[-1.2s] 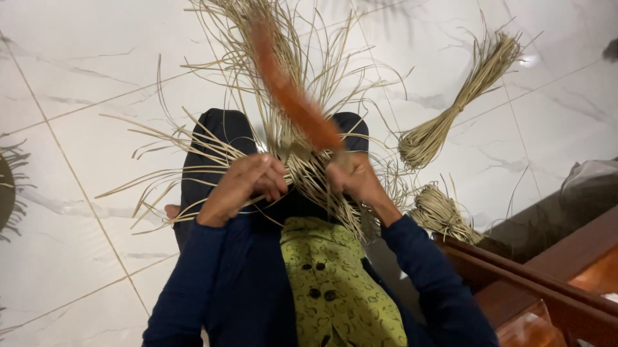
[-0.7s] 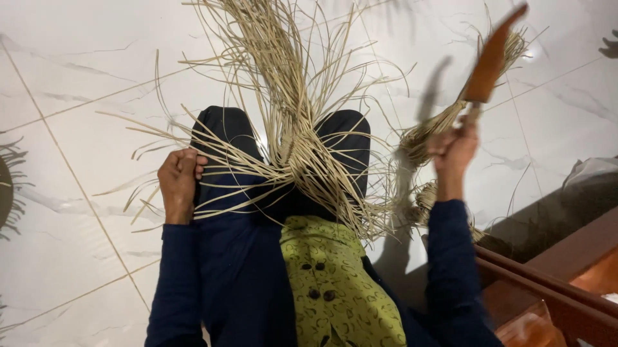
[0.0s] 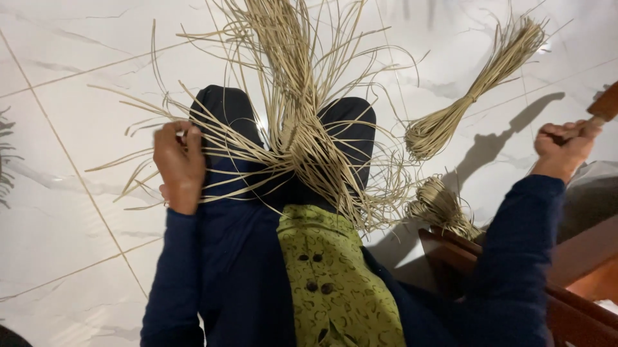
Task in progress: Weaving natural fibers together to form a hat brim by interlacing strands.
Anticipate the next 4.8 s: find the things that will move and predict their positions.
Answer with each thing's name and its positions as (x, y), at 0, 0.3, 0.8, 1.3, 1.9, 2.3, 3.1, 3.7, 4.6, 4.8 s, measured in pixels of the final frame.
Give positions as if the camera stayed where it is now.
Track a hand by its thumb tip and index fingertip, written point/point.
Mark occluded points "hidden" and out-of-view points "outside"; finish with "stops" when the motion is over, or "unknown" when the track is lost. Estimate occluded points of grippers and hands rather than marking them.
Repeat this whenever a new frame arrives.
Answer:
partly woven straw hat with loose strands: (297, 133) (297, 133) (297, 139) (288, 136) (309, 131) (308, 138) (313, 143) (314, 136) (302, 134) (297, 134)
left hand: (195, 130)/(193, 127) (272, 121)/(272, 124) (300, 128)/(299, 134) (291, 129)/(292, 132) (300, 128)/(302, 130) (307, 137)/(306, 133) (307, 139)/(308, 148) (311, 134)/(307, 162) (287, 110)/(284, 125) (278, 108)/(267, 106)
right hand: (607, 126)/(587, 130) (610, 138)/(607, 142) unknown

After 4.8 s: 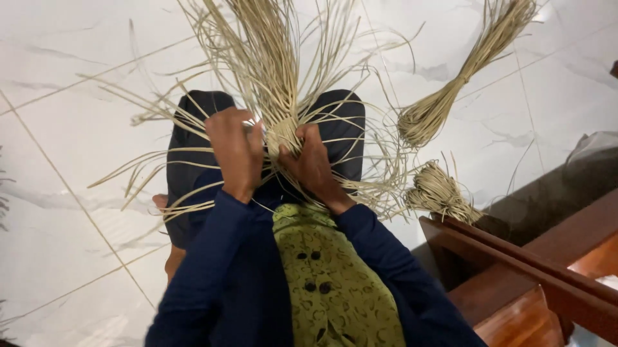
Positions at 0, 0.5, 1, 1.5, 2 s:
left hand: (259, 110)/(249, 109) (279, 142)/(274, 155) (278, 136)/(280, 133) (267, 134)/(269, 132) (275, 140)/(275, 138)
right hand: (279, 145)/(298, 131) (281, 148)/(295, 135) (283, 155)/(293, 142) (284, 154)/(299, 151) (295, 139)/(287, 129)

